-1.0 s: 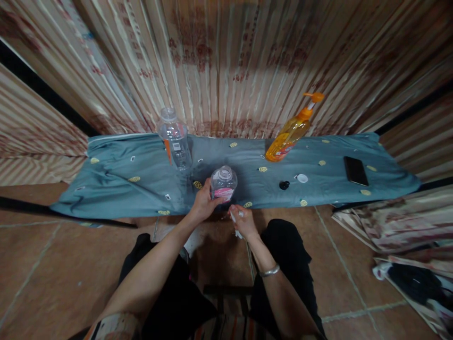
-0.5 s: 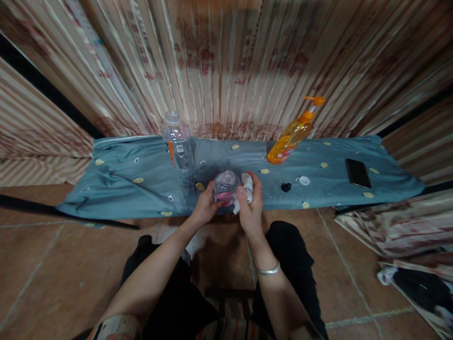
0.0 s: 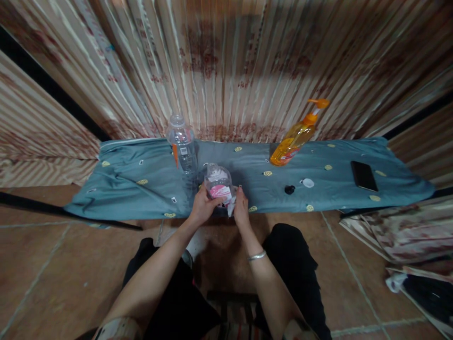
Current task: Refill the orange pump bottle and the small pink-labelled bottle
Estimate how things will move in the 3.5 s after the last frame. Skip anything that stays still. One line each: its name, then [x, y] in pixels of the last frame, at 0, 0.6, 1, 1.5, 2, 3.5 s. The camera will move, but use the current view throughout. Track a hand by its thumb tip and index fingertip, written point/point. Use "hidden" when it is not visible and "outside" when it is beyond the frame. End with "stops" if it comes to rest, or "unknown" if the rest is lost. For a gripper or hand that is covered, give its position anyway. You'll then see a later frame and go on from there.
small clear bottle with pink label: [219, 184] [223, 187] [218, 188] [219, 182] [223, 187] [228, 181]
white tissue: [231, 201] [234, 210] [229, 214] [231, 198] [236, 197] [246, 198]
black bottle cap: [290, 190] [290, 190] [290, 190] [290, 190] [290, 190] [260, 168]
left hand: [226, 196]/[216, 185] [229, 202]/[220, 188] [233, 200]/[215, 181] [230, 199]/[215, 180] [234, 200]/[220, 182] [237, 195]/[220, 173]
right hand: [237, 189]/[228, 189] [236, 181]/[229, 188] [229, 189]/[222, 197] [227, 169]/[214, 182] [230, 173]/[225, 181] [256, 177]/[250, 166]

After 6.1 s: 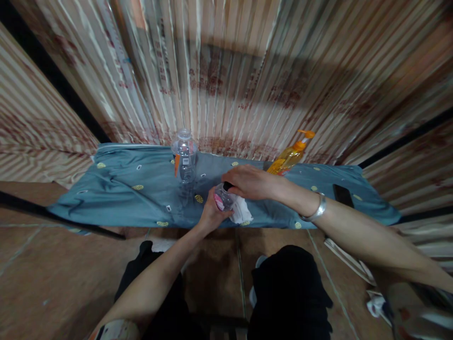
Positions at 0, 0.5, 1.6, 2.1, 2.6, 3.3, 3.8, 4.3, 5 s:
small clear bottle with pink label: [224, 199] [224, 198] [272, 194] [287, 182] stops
large clear bottle with orange label: [185, 159] [185, 159] [185, 159] [185, 159] [185, 159] [185, 159] [188, 158] [189, 158] [206, 186]
black bottle cap: [227, 185] [228, 184] [284, 177] [299, 169] [304, 168] stops
white bottle cap: [297, 200] [297, 200] [297, 200] [297, 200] [297, 200] [297, 200] [295, 204] [271, 211] [228, 178]
left hand: [233, 211]/[220, 188] [234, 210]/[219, 187] [270, 209]/[264, 191] [290, 192]/[283, 176] [284, 203]/[278, 184] [202, 189]/[184, 171] unknown
right hand: [227, 190]/[223, 183] [224, 188]/[227, 183] [268, 199]/[270, 183] [288, 186]/[289, 178] [290, 185]/[292, 174] [295, 208]/[306, 200] [291, 203]/[292, 202] [266, 213]/[270, 208] [226, 187]/[224, 171]

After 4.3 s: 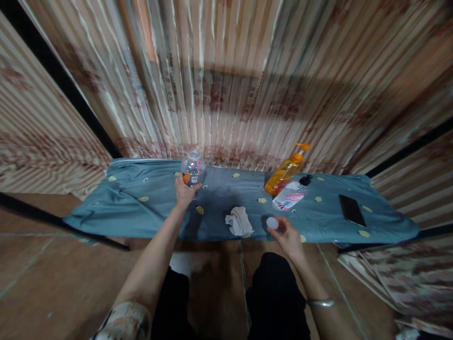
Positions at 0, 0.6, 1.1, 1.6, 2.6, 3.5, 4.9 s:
large clear bottle with orange label: [193, 170] [207, 197] [207, 202] [209, 203] [155, 184] [159, 188] hidden
white tissue: [239, 222] [239, 222] [239, 222] [239, 222] [228, 202] [248, 222] [235, 230]
white bottle cap: [273, 223] [226, 191] [216, 198] [219, 201] [138, 161] [138, 162] hidden
left hand: [201, 187]/[190, 175] [205, 211]/[197, 191] [199, 216]/[195, 194] [201, 217]/[199, 194] [174, 196]/[156, 184] [177, 199]/[161, 186] unknown
right hand: [268, 225]/[272, 220] [225, 199]/[222, 184] [218, 206]/[212, 194] [220, 207]/[215, 196] [231, 205]/[230, 197] [251, 230]/[248, 218] [241, 226]/[238, 228]

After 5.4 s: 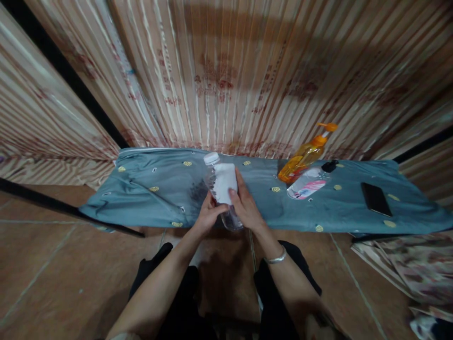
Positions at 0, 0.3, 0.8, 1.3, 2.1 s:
large clear bottle with orange label: [224, 195] [236, 198] [238, 198] [252, 219] [251, 218]
white tissue: [225, 182] [246, 172] [245, 182] [270, 184] [279, 177]
white bottle cap: [212, 159] [233, 158] [233, 158] [255, 174] hidden
left hand: [233, 205]/[224, 191] [239, 207]/[230, 194] [251, 209]/[232, 186] [262, 231]/[251, 202] [256, 238]/[251, 202]
right hand: [231, 190]/[228, 172] [252, 176]/[233, 178] [247, 188]/[247, 171] [266, 180]/[257, 185] [269, 182]/[261, 180]

